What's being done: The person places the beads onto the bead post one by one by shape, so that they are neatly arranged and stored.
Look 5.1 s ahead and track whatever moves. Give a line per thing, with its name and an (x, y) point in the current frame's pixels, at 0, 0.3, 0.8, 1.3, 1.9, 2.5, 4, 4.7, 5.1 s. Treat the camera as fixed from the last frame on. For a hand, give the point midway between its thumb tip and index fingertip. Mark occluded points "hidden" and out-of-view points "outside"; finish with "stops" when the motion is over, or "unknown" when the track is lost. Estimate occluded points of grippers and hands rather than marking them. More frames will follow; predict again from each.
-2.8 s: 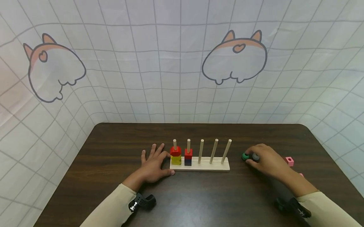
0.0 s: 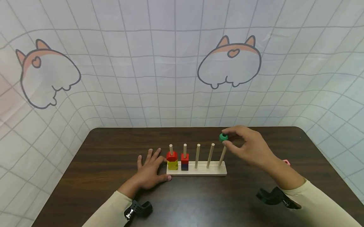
green round bead: (224, 137) (218, 137) (209, 139) (204, 140) (199, 141) (199, 145) (198, 156) (197, 161) (196, 165)
right hand: (222, 138) (216, 138) (208, 140) (203, 140) (198, 142) (198, 145) (197, 153) (197, 158) (197, 160)

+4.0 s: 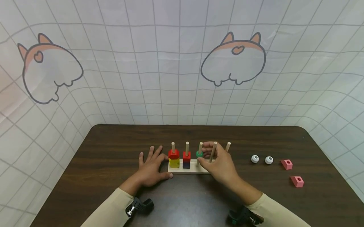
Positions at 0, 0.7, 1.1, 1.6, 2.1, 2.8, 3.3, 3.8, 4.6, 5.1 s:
green round bead: (200, 154) (198, 159) (197, 162) stops
white round bead: (255, 159) (255, 159) (255, 159) (255, 159) (255, 159) (255, 159) (255, 159) (255, 159) (250, 153) (244, 145)
right hand: (199, 151) (199, 156) (199, 158) (202, 157) (214, 162) (241, 157) (247, 155) (249, 156) (246, 151) (240, 144)

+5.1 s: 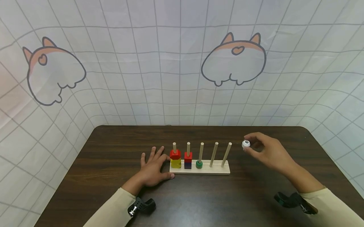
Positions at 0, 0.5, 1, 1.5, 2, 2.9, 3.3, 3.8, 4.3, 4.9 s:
white round bead: (246, 144) (243, 140) (237, 135) (227, 135) (219, 137) (206, 138) (203, 140) (202, 142) (202, 145) (202, 147)
right hand: (242, 143) (239, 140) (233, 136) (225, 136) (217, 138) (203, 139) (200, 141) (200, 142) (200, 145) (200, 146)

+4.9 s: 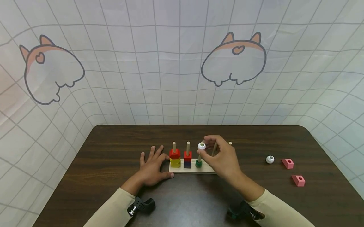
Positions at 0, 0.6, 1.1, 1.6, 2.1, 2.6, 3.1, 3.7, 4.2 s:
white round bead: (202, 146) (200, 154) (200, 158) stops
right hand: (200, 145) (200, 152) (200, 157) (200, 156) (210, 155) (229, 157) (252, 149) (263, 154) (263, 156)

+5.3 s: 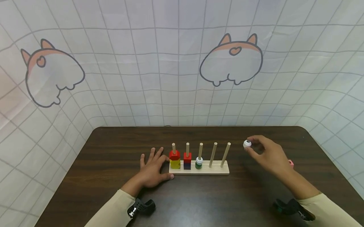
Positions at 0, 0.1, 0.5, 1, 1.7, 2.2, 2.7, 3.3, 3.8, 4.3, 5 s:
white round bead: (247, 144) (246, 143) (240, 140) (236, 137) (221, 135) (211, 137) (204, 139) (201, 143) (201, 146) (200, 149) (200, 155)
right hand: (244, 144) (243, 143) (238, 140) (234, 138) (220, 136) (209, 138) (203, 141) (200, 143) (200, 147) (199, 149) (200, 151)

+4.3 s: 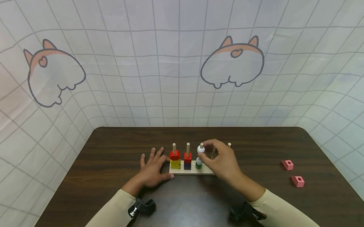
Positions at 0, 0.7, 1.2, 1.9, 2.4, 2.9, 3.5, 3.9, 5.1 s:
right hand: (200, 149) (201, 151) (200, 152) (213, 153) (235, 153) (267, 146) (279, 155) (280, 159) (277, 159)

